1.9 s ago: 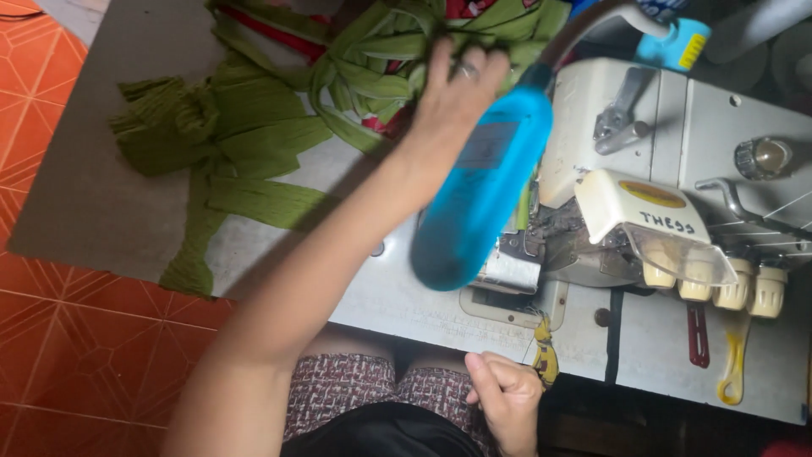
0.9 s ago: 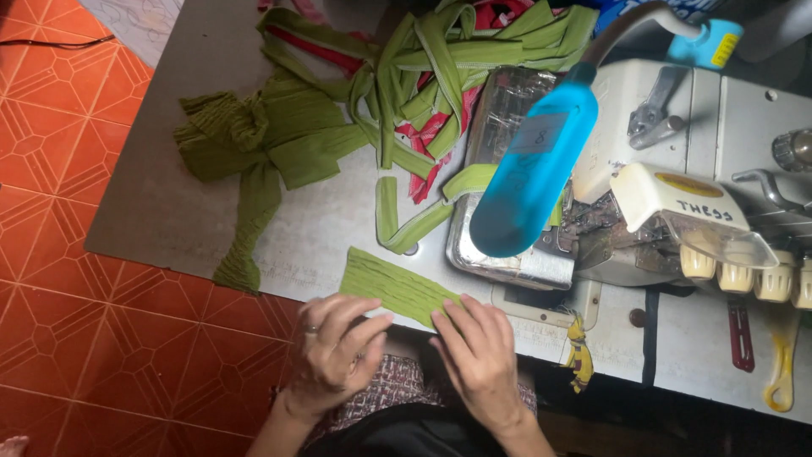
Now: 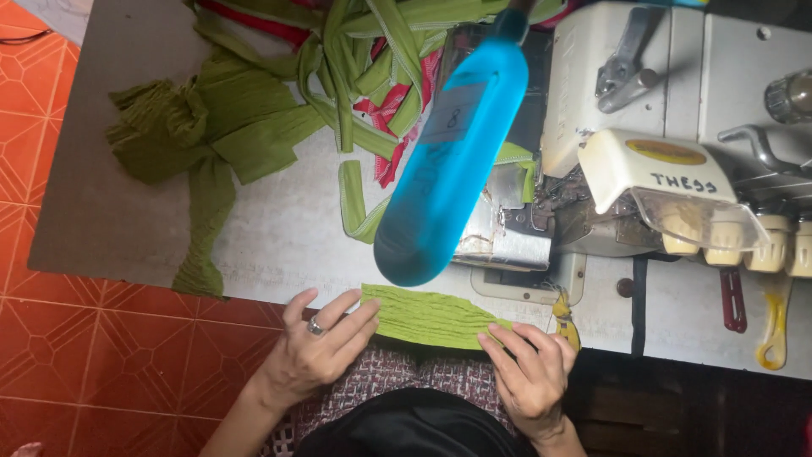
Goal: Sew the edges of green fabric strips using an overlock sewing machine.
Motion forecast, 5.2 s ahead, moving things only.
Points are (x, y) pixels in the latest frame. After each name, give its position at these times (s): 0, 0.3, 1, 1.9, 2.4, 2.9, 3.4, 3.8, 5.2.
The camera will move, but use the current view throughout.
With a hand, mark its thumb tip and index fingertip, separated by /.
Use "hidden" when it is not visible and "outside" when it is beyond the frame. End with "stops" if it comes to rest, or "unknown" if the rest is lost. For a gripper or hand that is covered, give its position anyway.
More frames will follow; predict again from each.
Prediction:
green fabric strip: (431, 319) (420, 302) (428, 309) (424, 310) (498, 301) (485, 310) (512, 301) (497, 285) (518, 184)
left hand: (372, 321)/(377, 323) (360, 313)/(361, 314) (355, 309)/(359, 307) (360, 296)/(353, 292) (479, 260)/(501, 254) (500, 217)/(506, 220) (524, 272)/(537, 222) (490, 296)/(501, 257) (472, 78)/(494, 51)
right hand: (493, 342)/(483, 333) (492, 316)/(489, 310) (484, 335)/(484, 325) (489, 327)/(488, 316) (493, 336)/(496, 337) (453, 369)/(467, 375) (473, 371)/(478, 379) (461, 370)/(492, 338) (479, 321)/(475, 317)

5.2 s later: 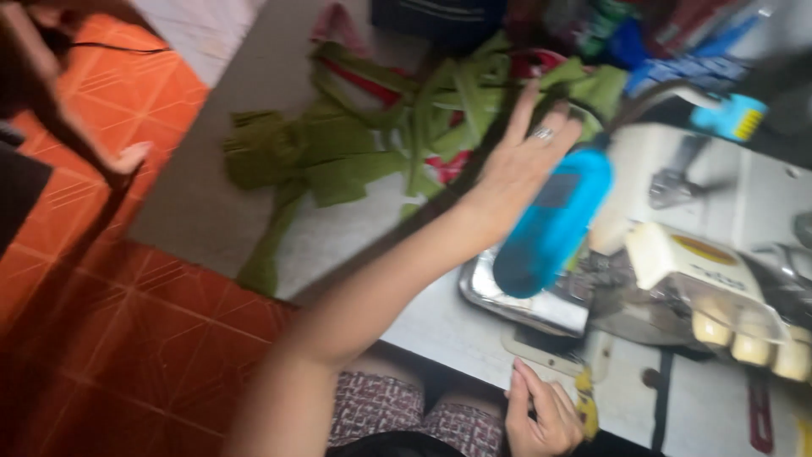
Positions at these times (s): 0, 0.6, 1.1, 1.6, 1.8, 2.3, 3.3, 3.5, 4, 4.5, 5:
green fabric strip: (581, 241) (609, 185) stops
green fabric strip: (351, 178) (354, 179) (399, 257) (527, 384) (504, 347) (484, 342) (492, 351) (491, 347) (495, 348) (512, 345) (572, 347)
left hand: (549, 146)/(572, 128) (356, 194)/(347, 159) (406, 285)/(412, 281) (472, 357)/(498, 372) (433, 316)/(455, 327) (512, 393)/(513, 360) (426, 339)/(437, 335) (431, 338)/(427, 342) (429, 330)/(407, 330) (461, 321)/(467, 312) (602, 289)/(615, 278)
right hand: (521, 363)/(518, 358) (516, 353)/(513, 352) (428, 405)/(488, 347) (554, 391)/(548, 374) (544, 370)/(539, 360) (533, 374)/(534, 362) (539, 379)/(544, 374) (534, 361)/(543, 369) (534, 359)/(548, 363) (555, 394)/(558, 398) (505, 416)/(524, 435)

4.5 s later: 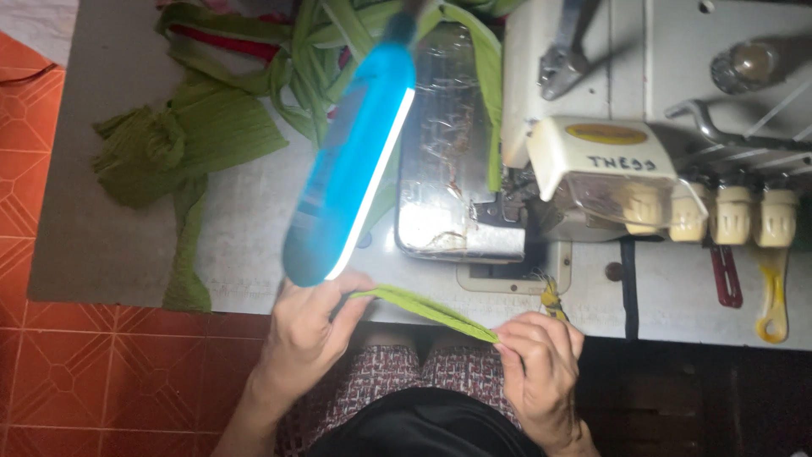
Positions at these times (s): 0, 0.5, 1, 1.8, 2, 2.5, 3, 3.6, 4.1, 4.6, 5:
green fabric strip: (429, 311) (497, 294) (519, 254) (511, 265) (513, 240) (483, 156) outside (429, 70) stops
stack of green fabric strips: (190, 143) (190, 143) (190, 143) (190, 143) (190, 143) (190, 143) (190, 143) (221, 139) (275, 234) (274, 228) (260, 219)
long green fabric tie: (189, 216) (189, 216) (189, 216) (189, 216) (189, 216) (189, 216) (189, 216) (189, 216) (215, 192) (240, 207) (216, 116)
left hand: (376, 298)/(378, 287) (507, 225)/(516, 210) (501, 270)/(523, 237) (501, 293)/(503, 246) (500, 297)/(498, 249) (488, 232)/(470, 181) (438, 106)/(474, 53) (264, 117)/(239, 75) (293, 242)/(279, 189) (266, 269)/(237, 248) (146, 107)/(96, 33)
right hand: (498, 338)/(502, 342) (462, 369)/(484, 382) (460, 376)/(476, 386) (489, 357)/(500, 341) (501, 330)/(527, 289) (514, 234)/(523, 228) (504, 294)/(509, 286) (503, 293)/(507, 284) (452, 307)/(454, 297) (279, 281)/(276, 166) (274, 237)/(281, 161)

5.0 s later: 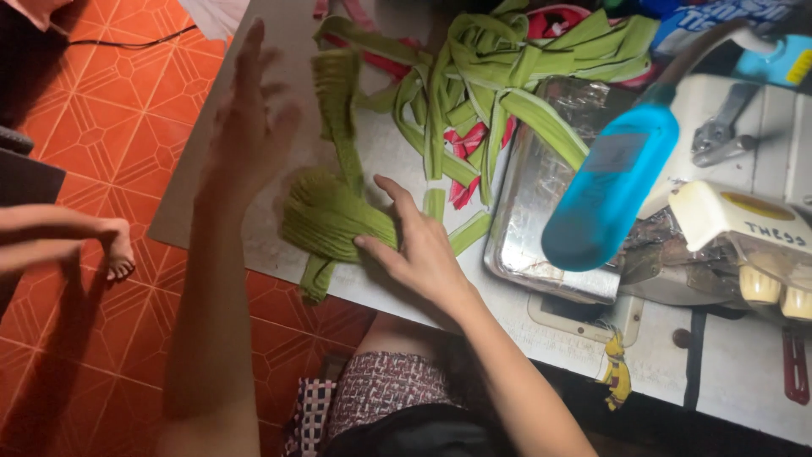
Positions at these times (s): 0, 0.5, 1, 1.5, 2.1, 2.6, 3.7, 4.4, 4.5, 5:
green fabric strip: hidden hidden hidden hidden (377, 194) (463, 332) (492, 330) (495, 328) (493, 326) (530, 328)
stack of green fabric strips: (340, 222) (333, 180) (366, 248) (381, 201) (391, 199) stops
long green fabric tie: (340, 127) (296, 126) stops
left hand: (285, 108)/(270, 44) (334, 196)/(332, 183) (337, 204)/(342, 191) (353, 196)/(354, 185) (346, 196)/(339, 200) (418, 297)/(403, 286) (425, 316)/(426, 310) (424, 300)/(420, 297) (421, 301)/(419, 290) (515, 295)/(523, 287)
right hand: (357, 242)/(378, 175) (348, 171)/(344, 113) (414, 271)/(427, 241) (430, 220)/(433, 202) (441, 210)/(436, 196) (523, 354)/(530, 337) (545, 355)/(549, 361) (538, 339)/(554, 342) (537, 340)/(550, 330) (549, 364)/(551, 370)

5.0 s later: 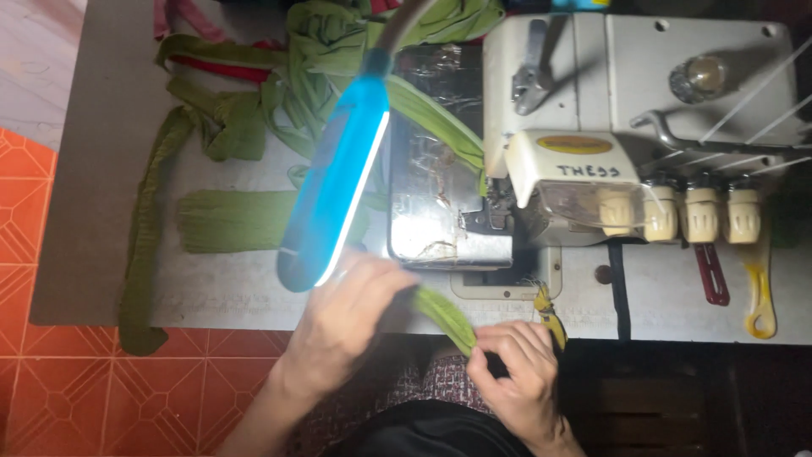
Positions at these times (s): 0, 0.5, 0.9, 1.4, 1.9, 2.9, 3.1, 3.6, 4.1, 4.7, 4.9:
green fabric strip: (441, 315) (487, 308) (504, 243) (492, 268) (485, 273) (499, 271) (493, 269) (469, 233) (428, 224) (456, 161) (456, 161)
left hand: (407, 290)/(414, 279) (470, 235)/(477, 238) (516, 297)/(512, 230) (483, 372)/(479, 360) (464, 371)/(462, 365) (481, 385)/(481, 351) (491, 316)/(485, 282) (476, 295)/(456, 263) (469, 215)/(469, 163) (317, 199)/(308, 190) (349, 287)/(325, 274)
right hand: (477, 342)/(479, 348) (467, 371)/(468, 376) (476, 375)/(475, 384) (479, 385)/(478, 363) (488, 376)/(489, 358) (485, 387)/(487, 393) (476, 373)/(490, 400) (483, 312)/(488, 337) (494, 276)/(497, 325) (457, 346)/(475, 385) (461, 345)/(478, 383)

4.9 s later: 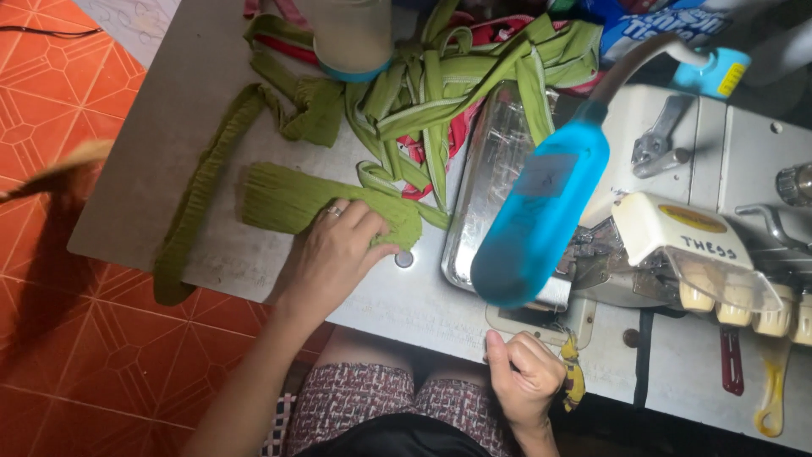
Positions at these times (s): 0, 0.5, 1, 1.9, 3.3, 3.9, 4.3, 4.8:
green fabric strip: (332, 206) (339, 211) (477, 352) (466, 328) (464, 338) (472, 332) (464, 333) (512, 331)
left hand: (398, 257)/(380, 240) (395, 260)/(391, 251) (435, 361)/(429, 350) (413, 308)/(369, 322) (394, 334)/(404, 334) (418, 307)/(413, 305) (412, 316)/(406, 302) (491, 304)/(498, 307)
right hand: (493, 333)/(501, 374) (424, 349)/(451, 309) (492, 354)/(493, 357) (533, 331)/(539, 338) (514, 367)/(517, 362) (517, 342)/(539, 365) (517, 349)/(530, 345) (533, 350)/(532, 351)

